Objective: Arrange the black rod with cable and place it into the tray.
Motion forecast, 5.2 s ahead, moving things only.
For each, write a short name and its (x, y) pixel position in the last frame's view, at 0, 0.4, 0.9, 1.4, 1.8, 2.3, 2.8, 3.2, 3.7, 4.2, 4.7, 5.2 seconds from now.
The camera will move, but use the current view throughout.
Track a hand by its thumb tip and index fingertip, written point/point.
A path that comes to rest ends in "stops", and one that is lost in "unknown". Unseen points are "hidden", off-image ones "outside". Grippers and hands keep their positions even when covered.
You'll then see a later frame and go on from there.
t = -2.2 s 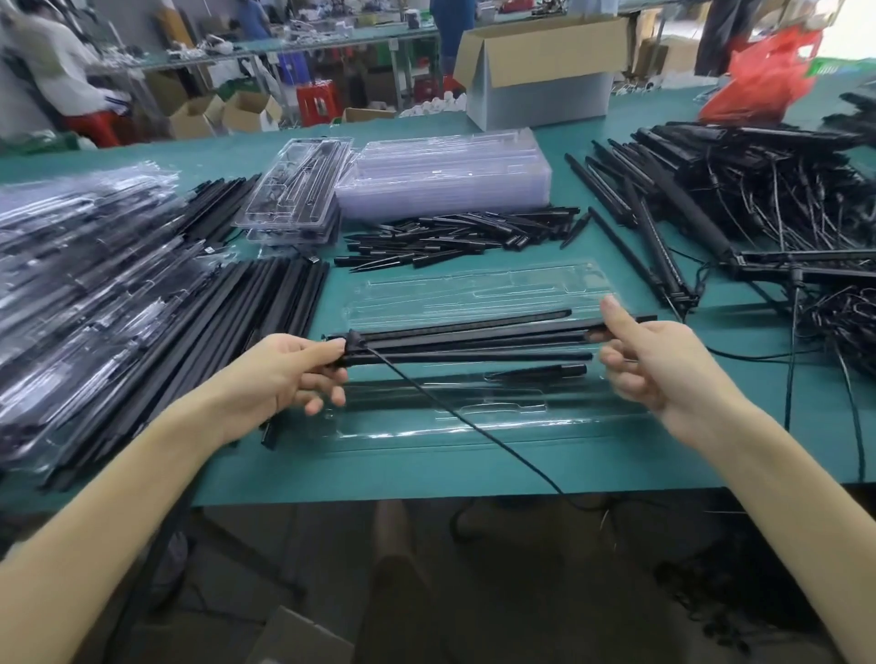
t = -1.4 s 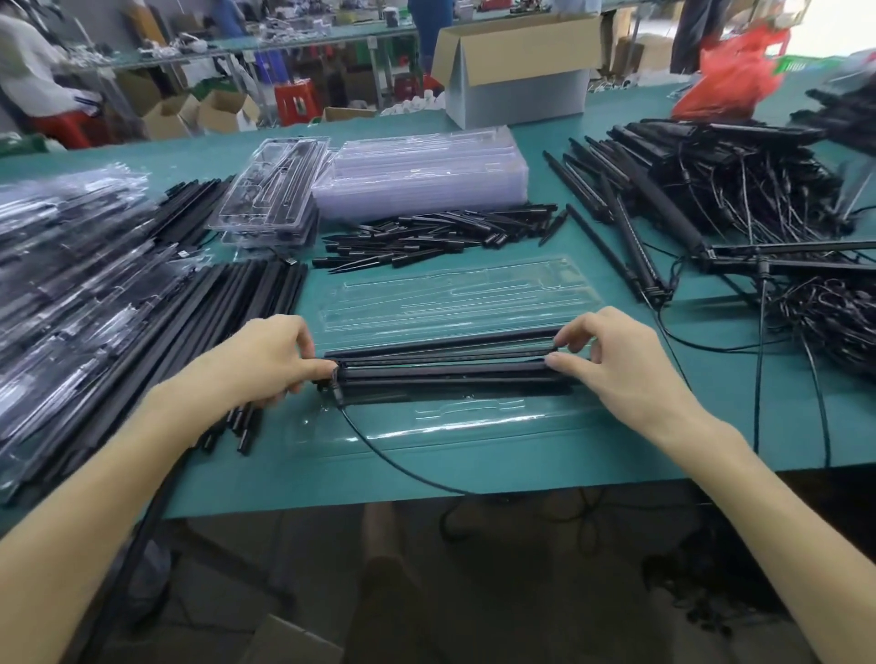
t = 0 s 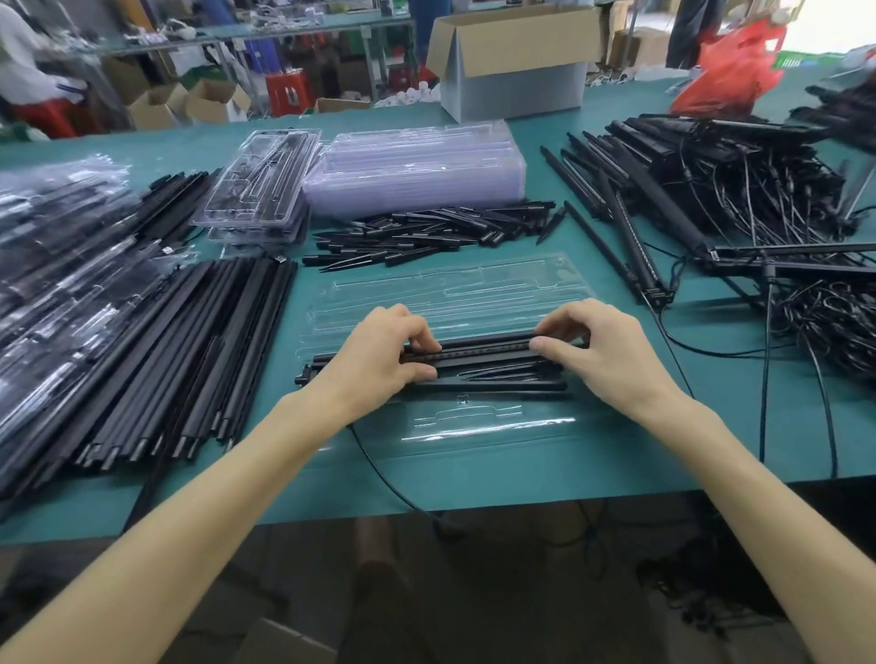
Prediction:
black folding rod assembly: (452, 355) (452, 357) (455, 359) (454, 357) (454, 358) (453, 361) (450, 358) (451, 355) (453, 354) (468, 359) (462, 375) (462, 375)
black USB cable with inline controller: (397, 493) (398, 499) (395, 505) (349, 477) (424, 412) (609, 451) (607, 459) (654, 370) (646, 407) (628, 387) (577, 343) (565, 330)
left hand: (436, 371)/(433, 351) (438, 368)/(434, 352) (448, 375)/(435, 351) (448, 374)/(435, 349) (438, 372)/(433, 353) (435, 358)/(425, 365) (424, 361)/(418, 355) (424, 357)/(409, 352) (415, 338)/(407, 355) (454, 326)/(440, 310) (631, 367)/(620, 385) (534, 288)/(545, 308)
right hand: (531, 344)/(538, 339) (523, 385)/(533, 388) (520, 383)/(537, 375) (362, 544)/(374, 509) (413, 412)/(429, 421) (511, 343)/(528, 357) (489, 343)/(495, 359) (552, 268)/(522, 254) (570, 328)/(568, 343) (557, 300)/(558, 314) (511, 247)/(508, 252) (589, 349)/(573, 381)

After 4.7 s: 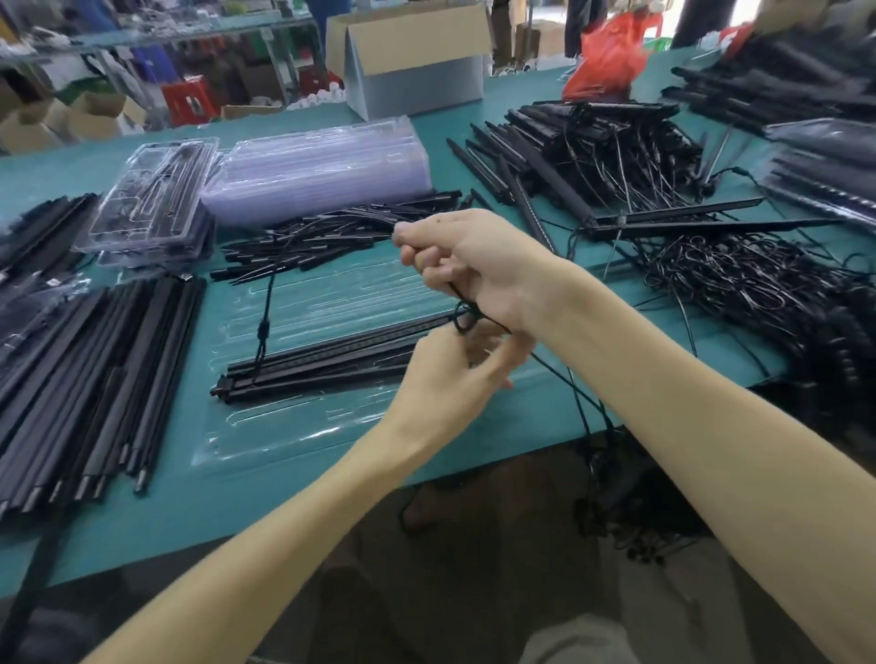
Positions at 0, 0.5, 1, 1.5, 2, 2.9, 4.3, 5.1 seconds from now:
black USB cable with inline controller: (472, 318) (461, 308) (575, 370) (529, 311) (462, 263) (466, 267) (441, 262) (426, 267)
left hand: (521, 333)/(517, 351) (427, 272)/(441, 289) (429, 279)/(446, 299) (540, 347)/(553, 340) (491, 280)/(508, 301) (475, 296)/(494, 315) (513, 320)/(525, 326) (388, 249)/(403, 248)
right hand: (400, 235)/(398, 241) (483, 322)/(477, 354) (483, 306)/(468, 328) (419, 178)/(398, 193) (451, 270)/(457, 311) (480, 303)/(472, 324) (401, 231)/(387, 255) (474, 305)/(476, 340)

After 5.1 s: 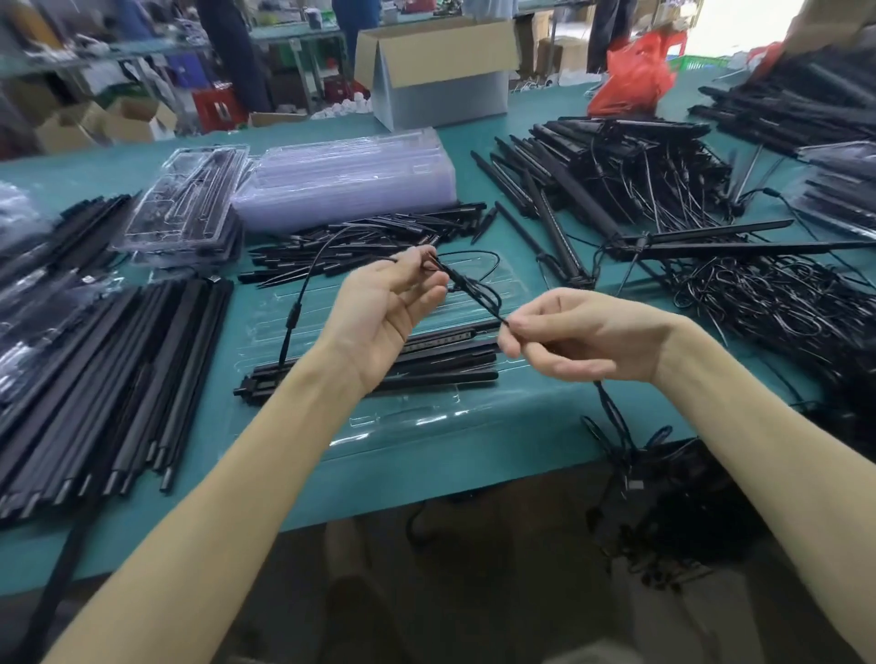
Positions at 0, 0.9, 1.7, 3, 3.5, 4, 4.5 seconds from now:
black USB cable with inline controller: (458, 281) (391, 279) (386, 294) (401, 298) (409, 298) (447, 375) (422, 409)
left hand: (420, 260)/(436, 260) (363, 255)/(386, 263) (301, 206)/(296, 257) (256, 277)/(268, 268) (410, 305)/(402, 296) (452, 391)/(446, 370) (433, 424)/(417, 399)
right hand: (507, 321)/(508, 356) (391, 334)/(372, 362) (458, 317)/(450, 320) (464, 322)/(451, 321) (463, 322)/(451, 322) (505, 296)/(488, 296) (562, 266)/(541, 271)

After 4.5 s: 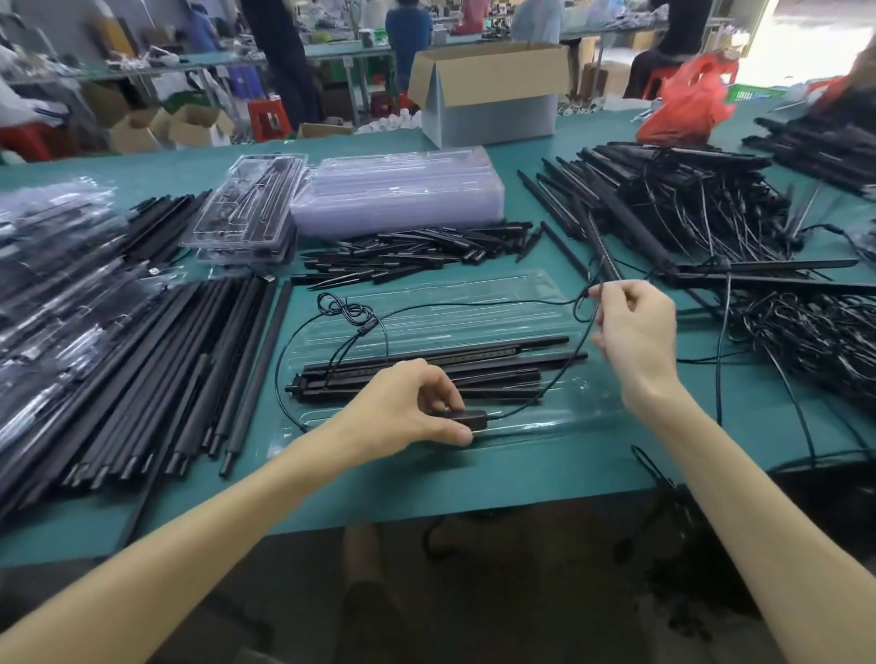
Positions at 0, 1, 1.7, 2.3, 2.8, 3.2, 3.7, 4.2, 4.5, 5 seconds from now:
black USB cable with inline controller: (463, 420) (460, 419) (467, 418) (460, 421) (460, 424) (460, 423) (459, 401) (443, 394) stops
left hand: (474, 436)/(459, 411) (458, 395)/(454, 402) (460, 414)/(445, 415) (438, 415)/(462, 404) (440, 429)/(452, 418) (445, 413)/(455, 412) (448, 403)/(449, 383) (393, 327)/(397, 313) (387, 321)/(381, 315) (390, 320)/(394, 318)
right hand: (612, 290)/(590, 294) (554, 322)/(546, 335) (572, 333)/(552, 341) (572, 343)/(550, 343) (568, 352)/(549, 353) (602, 356)/(555, 298) (557, 317)/(556, 310) (627, 307)/(623, 299) (634, 338)/(627, 306) (633, 360)/(611, 333)

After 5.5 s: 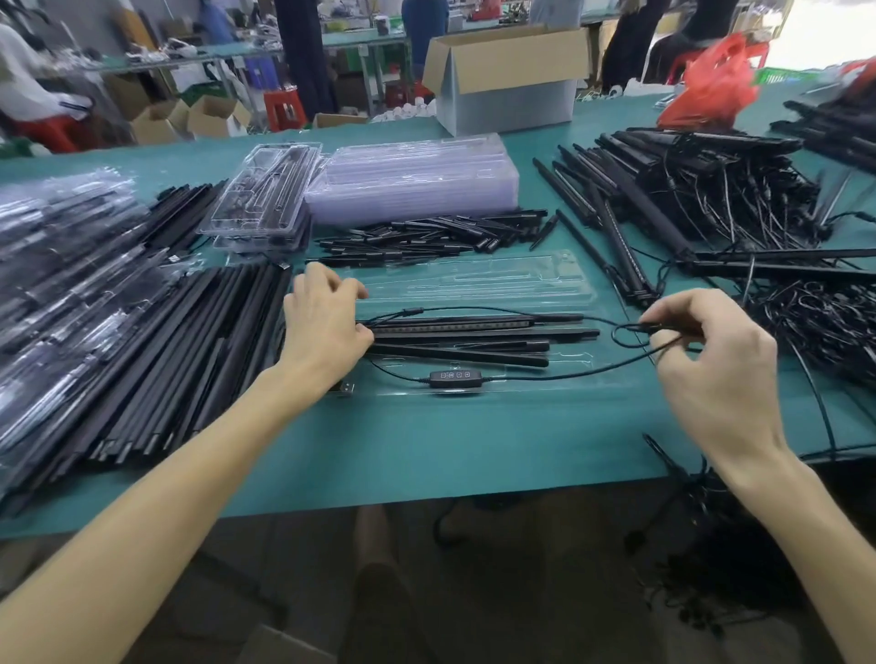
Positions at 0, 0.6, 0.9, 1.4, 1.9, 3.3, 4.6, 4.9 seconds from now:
black USB cable with inline controller: (456, 379) (457, 380) (455, 379) (453, 377) (454, 377) (453, 378) (507, 366) (516, 361)
left hand: (355, 325)/(358, 295) (411, 332)/(420, 328) (405, 339)/(417, 335) (423, 338)/(423, 339) (450, 341)/(458, 317) (451, 334)/(466, 316) (494, 354)/(482, 361) (507, 343)/(477, 361)
right hand: (666, 332)/(641, 318) (669, 341)/(637, 336) (667, 336)/(635, 328) (673, 349)/(635, 334) (681, 355)/(633, 341) (699, 369)/(643, 365) (562, 330)/(556, 321) (563, 351)/(572, 355)

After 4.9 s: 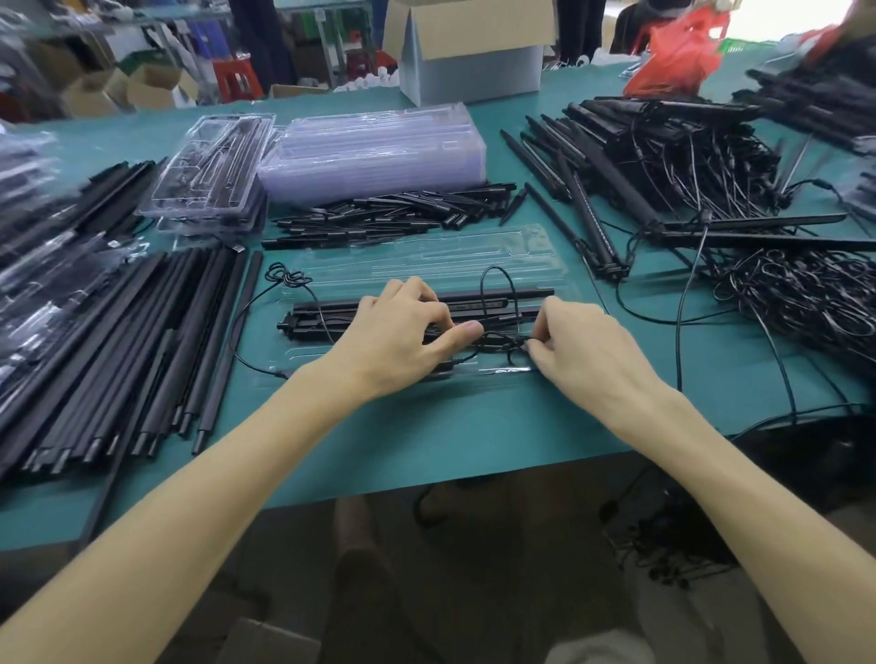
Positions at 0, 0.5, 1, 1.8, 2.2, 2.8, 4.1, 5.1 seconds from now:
black USB cable with inline controller: (490, 342) (500, 339) (500, 345) (493, 349) (504, 351) (519, 359) (516, 354) (517, 351)
left hand: (479, 324)/(450, 344) (488, 307)/(446, 347) (507, 296)/(458, 341) (482, 298)/(446, 338) (500, 318)/(447, 331) (513, 339)/(445, 328) (510, 343)/(450, 329) (505, 345)/(450, 329)
right hand: (537, 330)/(546, 334) (528, 337)/(541, 338) (495, 333)/(511, 356) (502, 342)/(519, 337) (502, 355)/(532, 356) (539, 354)/(531, 314) (528, 347)/(539, 349) (533, 343)/(555, 328)

